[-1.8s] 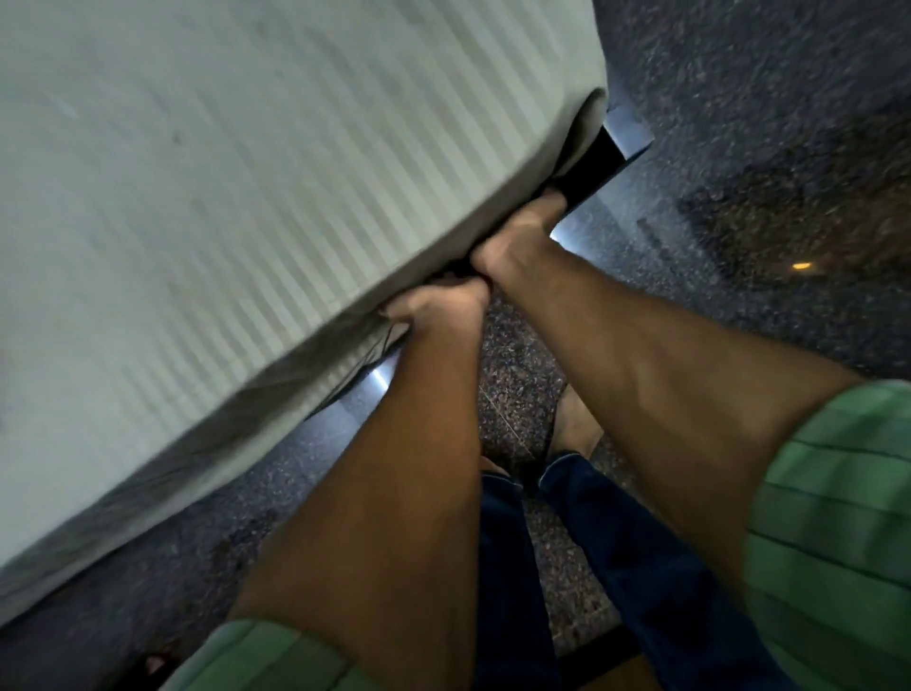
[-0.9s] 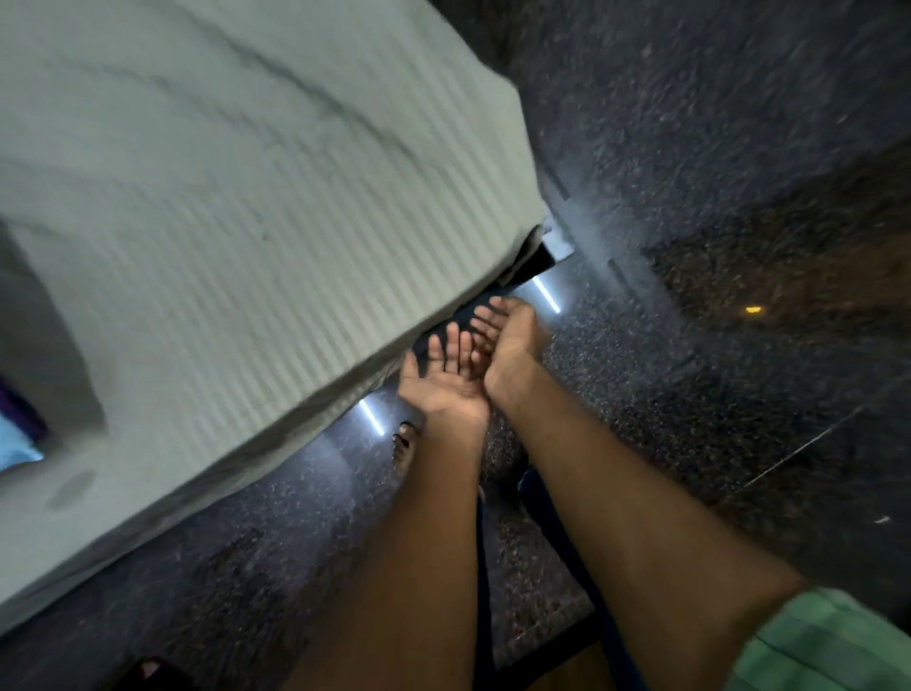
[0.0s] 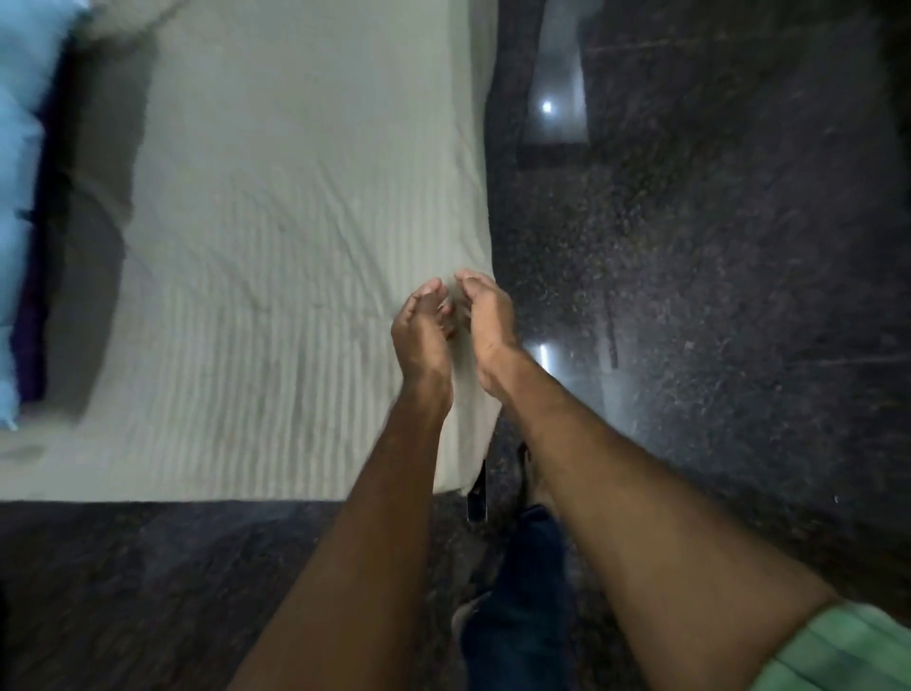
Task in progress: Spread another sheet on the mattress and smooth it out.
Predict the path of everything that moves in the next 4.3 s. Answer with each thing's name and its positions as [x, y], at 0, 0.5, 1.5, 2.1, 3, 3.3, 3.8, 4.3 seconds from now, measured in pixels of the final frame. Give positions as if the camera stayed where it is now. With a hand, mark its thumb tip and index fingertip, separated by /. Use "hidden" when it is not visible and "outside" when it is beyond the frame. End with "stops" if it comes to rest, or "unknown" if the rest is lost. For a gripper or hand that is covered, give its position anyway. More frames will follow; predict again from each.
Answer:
pale green striped bedsheet: [285, 249] [285, 249] [305, 300] [345, 289] [338, 235] [316, 221] [317, 219] [327, 230]
left hand: [440, 297]/[448, 286] [444, 146]/[443, 137] outside outside outside outside outside outside
right hand: [463, 283]/[450, 276] [481, 145]/[471, 149] outside outside outside outside outside outside

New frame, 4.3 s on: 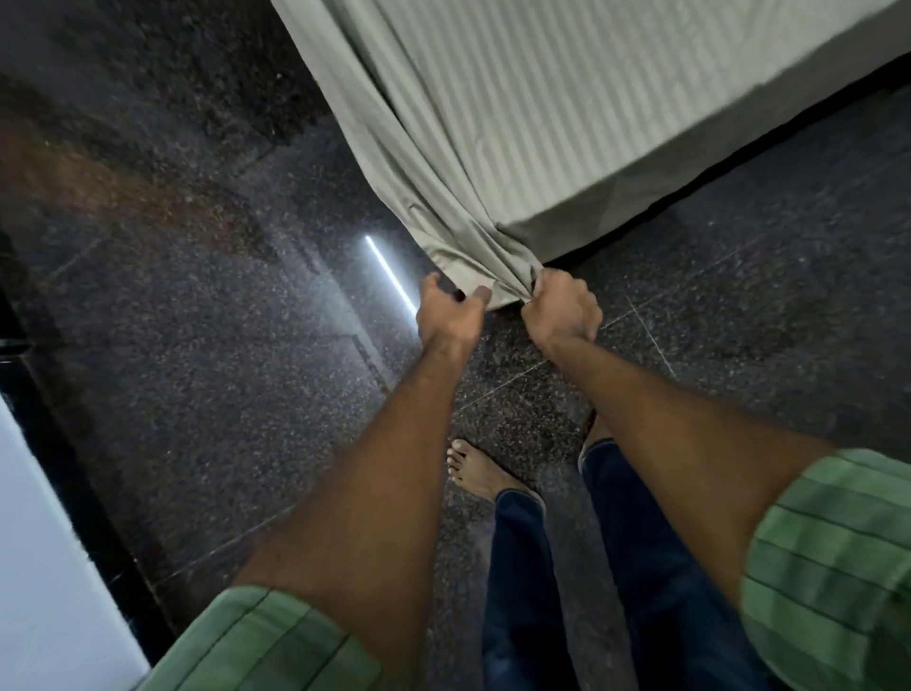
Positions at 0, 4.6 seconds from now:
pale green striped bedsheet: [555, 100] [512, 130]
left hand: [490, 284]/[444, 274] [522, 263]/[530, 264]
right hand: [539, 300]/[537, 297] [534, 254]/[531, 251]

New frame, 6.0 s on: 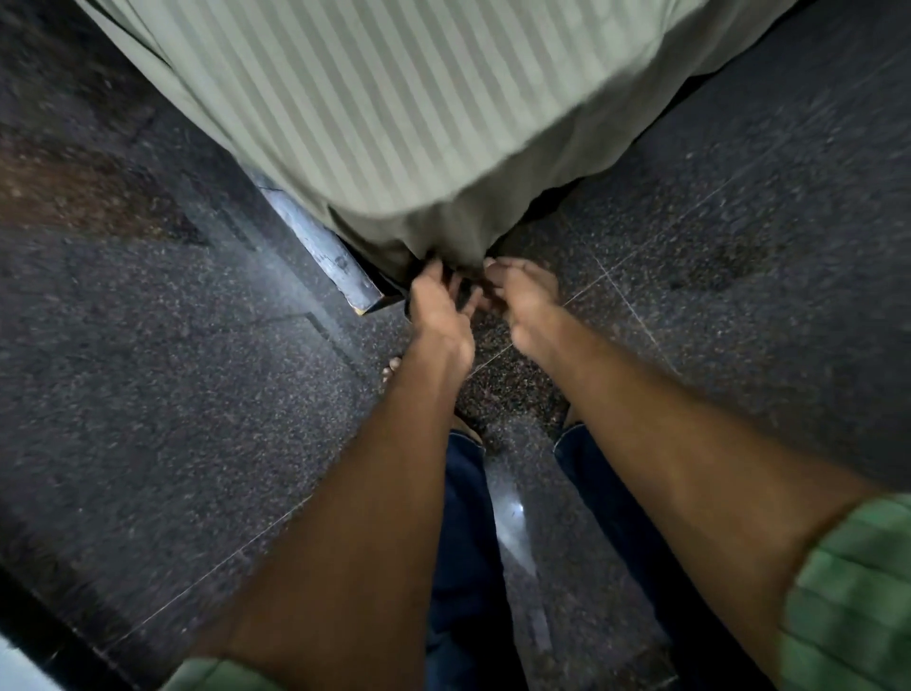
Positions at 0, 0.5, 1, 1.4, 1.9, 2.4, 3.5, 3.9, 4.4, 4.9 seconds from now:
pale green striped bedsheet: [427, 100] [427, 117] [424, 100] [425, 119] [429, 104] [426, 109] [438, 103] [430, 89] [415, 82] outside
left hand: [441, 263]/[456, 250] [458, 285]/[471, 295] [475, 287]/[440, 271] [443, 255]/[441, 275] [472, 270]/[496, 284] [416, 273]/[435, 245] [422, 265]/[431, 238] [439, 267]/[456, 238] [434, 255]/[452, 227] [643, 185]/[671, 169]
right hand: [483, 273]/[488, 269] [473, 267]/[478, 272] [484, 265]/[493, 271] [455, 255]/[461, 264] [487, 242]/[500, 261] [535, 220]/[479, 241] [598, 191]/[513, 184] [564, 162]/[487, 175] [582, 176]/[511, 194] [765, 143]/[693, 171]

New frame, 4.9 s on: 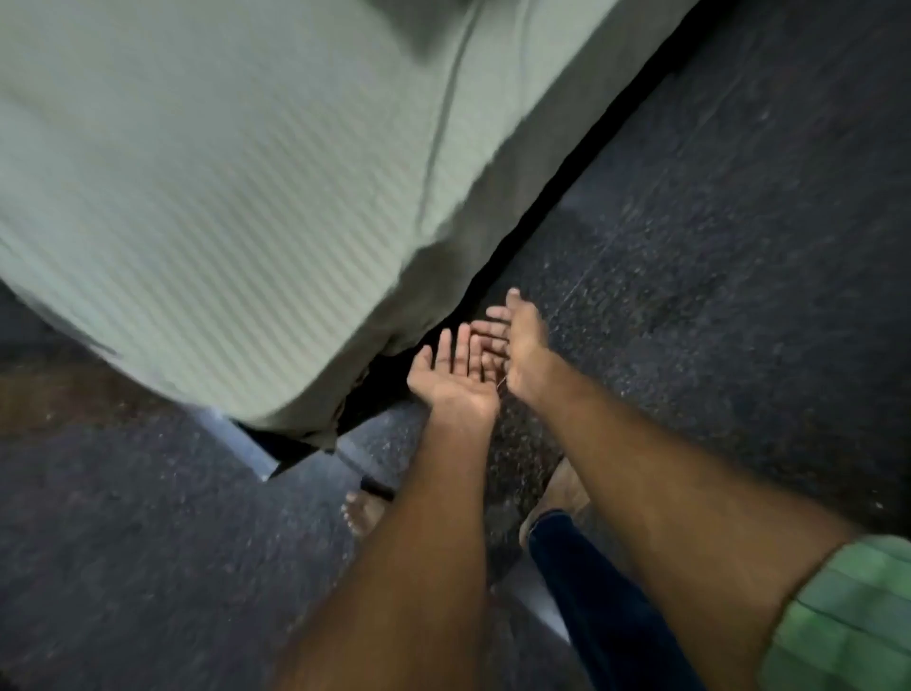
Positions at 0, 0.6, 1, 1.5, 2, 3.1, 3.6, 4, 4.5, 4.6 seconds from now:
pale green striped bedsheet: [270, 185] [270, 185] [270, 185] [270, 185] [270, 185] outside outside outside outside outside
left hand: [430, 343]/[454, 324] outside/[726, 14] outside outside outside outside outside outside outside outside
right hand: [509, 294]/[480, 315] [727, 17]/[707, 48] outside outside outside outside outside outside outside outside

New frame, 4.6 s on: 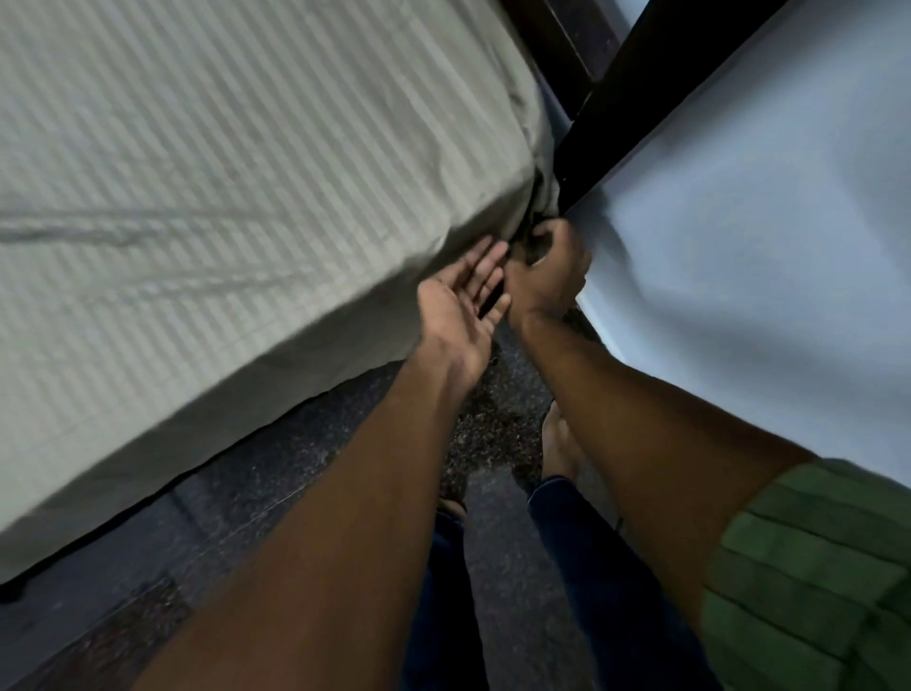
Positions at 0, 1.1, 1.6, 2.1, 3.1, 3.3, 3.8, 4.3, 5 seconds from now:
pale green striped bedsheet: [249, 192] [215, 164] [234, 172] [252, 180] [271, 212] [259, 219] [233, 261] [221, 278] [243, 291]
left hand: [462, 267]/[492, 244] [424, 278]/[445, 258] unknown
right hand: [518, 253]/[535, 236] [506, 261]/[504, 255] unknown

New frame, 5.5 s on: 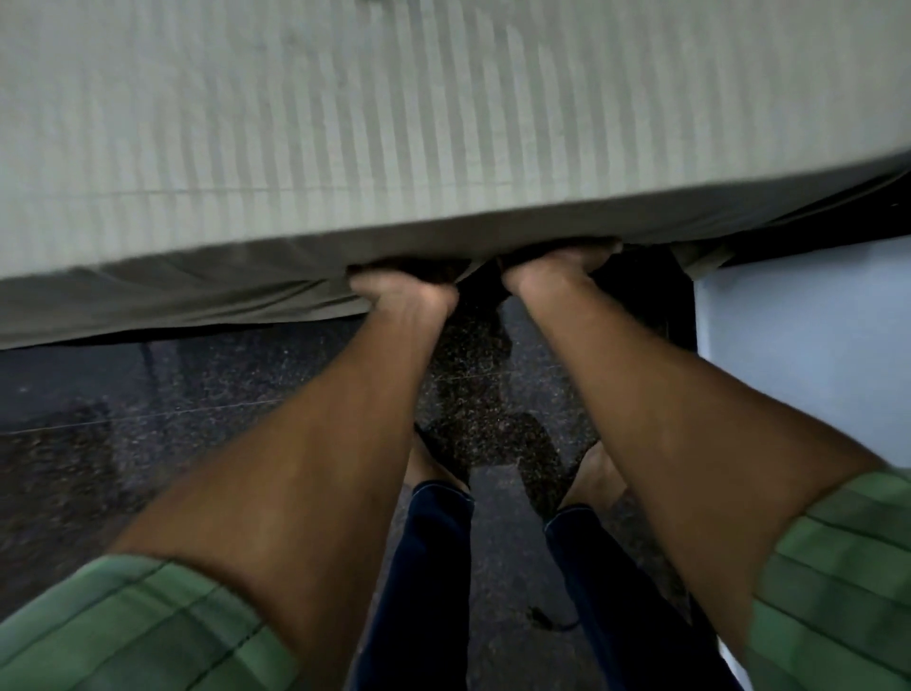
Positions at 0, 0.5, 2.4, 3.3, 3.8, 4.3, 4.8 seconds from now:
pale green striped bedsheet: [441, 142] [390, 149] [226, 188] [57, 202] outside outside outside
left hand: [357, 241]/[402, 213] [296, 331]/[362, 307] [110, 306]/[171, 280] outside/[26, 319] outside outside outside
right hand: [618, 214]/[561, 187] [494, 295]/[432, 299] [355, 251]/[334, 254] [143, 292]/[173, 291] [104, 282]/[88, 264] [100, 296]/[98, 274] [109, 271]/[99, 256]

